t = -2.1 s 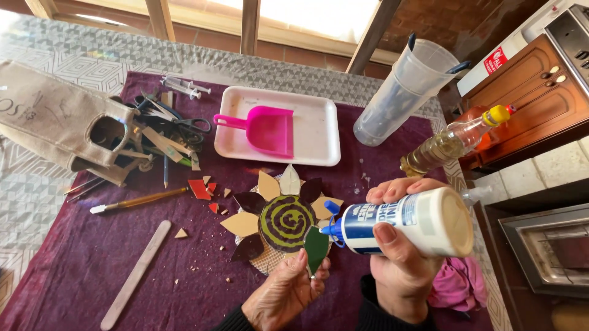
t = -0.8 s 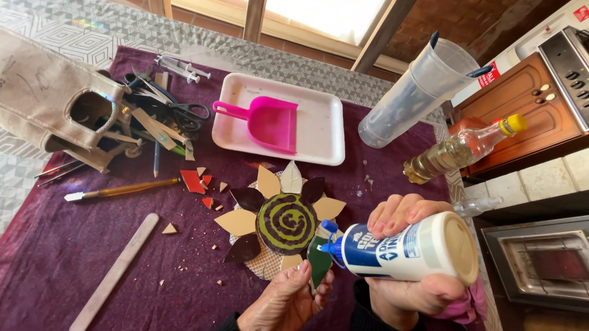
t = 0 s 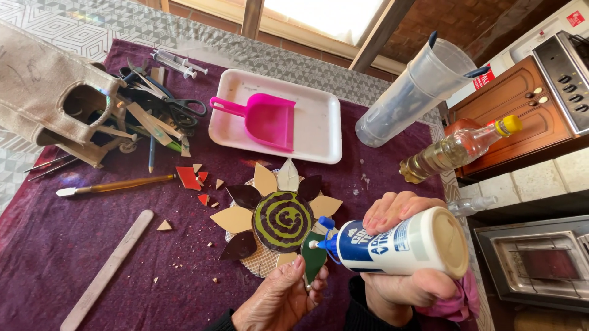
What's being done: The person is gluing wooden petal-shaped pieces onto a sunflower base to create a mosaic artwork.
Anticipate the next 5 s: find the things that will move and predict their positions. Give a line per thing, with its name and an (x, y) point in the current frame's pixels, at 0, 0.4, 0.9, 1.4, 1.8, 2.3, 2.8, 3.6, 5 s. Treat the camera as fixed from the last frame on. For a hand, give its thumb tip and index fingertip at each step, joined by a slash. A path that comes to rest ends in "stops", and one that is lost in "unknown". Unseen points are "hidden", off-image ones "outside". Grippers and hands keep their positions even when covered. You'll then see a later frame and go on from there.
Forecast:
white glue bottle with blue nozzle: (394, 245) (393, 241) (389, 243) (402, 217) (394, 230) (404, 225) (389, 221) (409, 219) (392, 209)
cream petal with green back: (313, 256) (311, 255) (313, 256) (314, 256) (313, 254) (316, 257) (314, 256) (297, 243) (265, 263)
left hand: (299, 256)/(320, 264) (297, 255)/(318, 260) (298, 256)/(318, 264) (299, 257)/(319, 262) (299, 256)/(318, 260) (302, 258)/(321, 261) (301, 257)/(321, 257) (284, 247)/(305, 241) (269, 276)/(247, 261)
right hand: (450, 298)/(407, 211) (441, 288)/(401, 213) (433, 281)/(393, 212) (477, 200)/(415, 190) (437, 249)/(399, 199) (458, 240)/(404, 203) (436, 192)/(406, 192) (423, 211)/(397, 202) (299, 290)/(303, 280)

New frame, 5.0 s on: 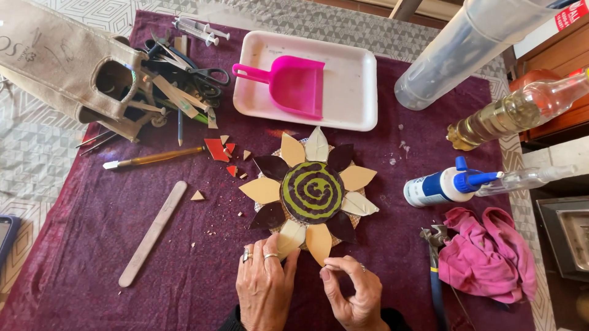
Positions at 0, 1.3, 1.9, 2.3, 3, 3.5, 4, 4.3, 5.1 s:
left hand: (295, 250)/(274, 234) (297, 249)/(275, 233) (295, 250)/(279, 234) (296, 252)/(277, 233) (285, 270)/(281, 231) (283, 269)/(283, 233) (286, 267)/(284, 234) (281, 267)/(283, 231) (283, 263)/(278, 232)
right hand: (325, 267)/(330, 258) (312, 269)/(318, 261) (302, 284)/(310, 273) (296, 278)/(305, 261) (298, 278)/(304, 260) (295, 275)/(304, 261) (295, 271)/(306, 264) (294, 272)/(305, 262) (303, 274)/(299, 252)

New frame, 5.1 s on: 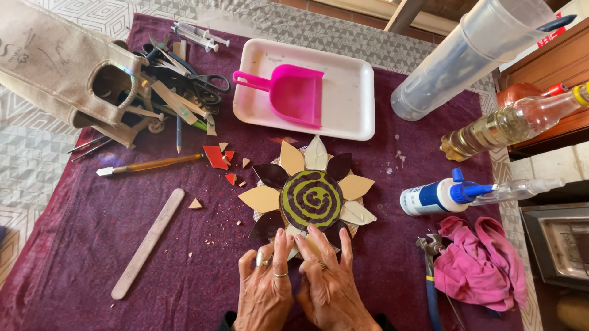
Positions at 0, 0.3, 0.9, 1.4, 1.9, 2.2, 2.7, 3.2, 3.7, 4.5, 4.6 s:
cream petal with green back: (293, 238) (293, 238) (292, 241) (292, 240) (357, 236) stops
sunflower mosaic on round base: (311, 200) (311, 200) (311, 200) (311, 200) (311, 200) (311, 200) (318, 199) (317, 199) (319, 211) (313, 208) (316, 206)
left hand: (283, 264)/(279, 233) (281, 264)/(278, 230) (292, 262)/(276, 230) (291, 263)/(275, 229) (253, 249)/(260, 206) (257, 159)/(259, 124) (300, 128)/(273, 128) (303, 123)/(270, 135) (299, 142)/(260, 136) (256, 184)/(216, 179) (259, 189)/(218, 187)
right hand: (302, 276)/(299, 253) (304, 275)/(300, 252) (296, 266)/(300, 264) (297, 265)/(299, 267) (318, 266)/(314, 233) (397, 270)/(407, 253) (395, 259)/(396, 258) (394, 256)/(398, 250) (395, 245)/(403, 240) (387, 190)/(388, 190) (384, 177)/(387, 179)

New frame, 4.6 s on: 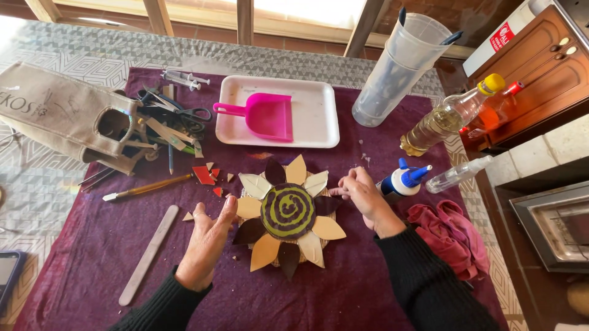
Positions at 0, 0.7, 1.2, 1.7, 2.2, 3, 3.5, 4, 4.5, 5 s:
white glue bottle with blue nozzle: (399, 182) (399, 182) (399, 182) (399, 182) (399, 182) (399, 182) (399, 182) (399, 182) (399, 192) (425, 191)
dark brown petal with tan back: (289, 259) (289, 259) (289, 259) (305, 245) (309, 246) (337, 264) (333, 250) (326, 230) (323, 243) (321, 238)
left hand: (232, 200)/(200, 207) (255, 254)/(206, 223) (280, 276)/(253, 240) (285, 279)/(265, 241) (283, 276)/(266, 239) (307, 286)/(293, 259) (330, 266)/(335, 221) (317, 237)/(330, 208) (307, 228)/(335, 226) (307, 235)/(328, 217)
right hand: (346, 179)/(348, 180) (328, 216)/(330, 200) (303, 272)/(314, 262) (311, 271)/(313, 254) (319, 270)/(318, 258) (356, 277)/(357, 270) (356, 268)/(352, 260) (373, 251)/(381, 231) (377, 204)/(398, 185) (428, 209)/(450, 181)

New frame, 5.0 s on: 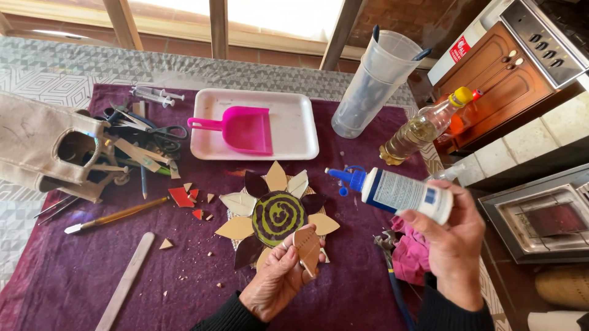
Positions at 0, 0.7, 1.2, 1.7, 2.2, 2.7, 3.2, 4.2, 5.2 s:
white glue bottle with blue nozzle: (403, 196) (425, 211) (394, 224) (385, 222) (385, 223) (382, 225) (382, 224) (376, 227) (391, 178)
dark brown petal with tan back: (306, 248) (315, 255) (318, 256) (320, 257) (319, 257) (318, 257) (317, 257) (316, 255) (313, 249)
left hand: (293, 246)/(313, 226) (302, 250)/(321, 243) (304, 250)/(325, 246) (306, 252)/(322, 248) (306, 252)/(321, 248) (306, 251)/(321, 247) (305, 252)/(321, 247) (305, 250)/(322, 243) (300, 245)/(318, 239)
right hand: (407, 213)/(426, 185) (436, 207)/(431, 181) (420, 226)/(391, 196) (418, 230)/(384, 194) (430, 245)/(384, 196) (418, 248)/(381, 197) (421, 246)/(383, 198) (407, 253)/(375, 199) (426, 158)/(405, 145)

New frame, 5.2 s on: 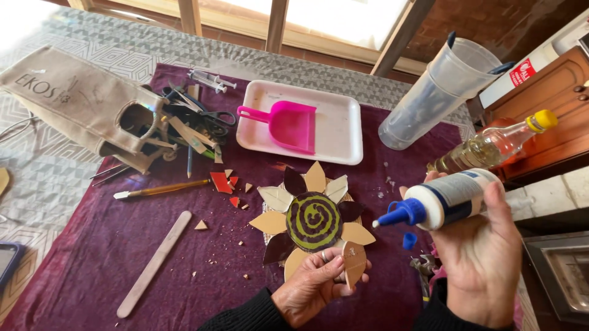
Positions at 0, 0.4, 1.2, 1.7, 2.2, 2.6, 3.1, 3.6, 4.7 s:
white glue bottle with blue nozzle: (446, 200) (474, 232) (447, 230) (439, 227) (433, 228) (441, 225) (445, 225) (441, 229) (442, 229)
right hand: (504, 186)/(473, 167) (474, 226)/(489, 197) (515, 253)/(443, 207) (503, 253)/(437, 205) (497, 250)/(431, 207) (507, 244)/(440, 205) (506, 245)/(441, 204) (492, 250)/(437, 210) (492, 248)/(440, 207)

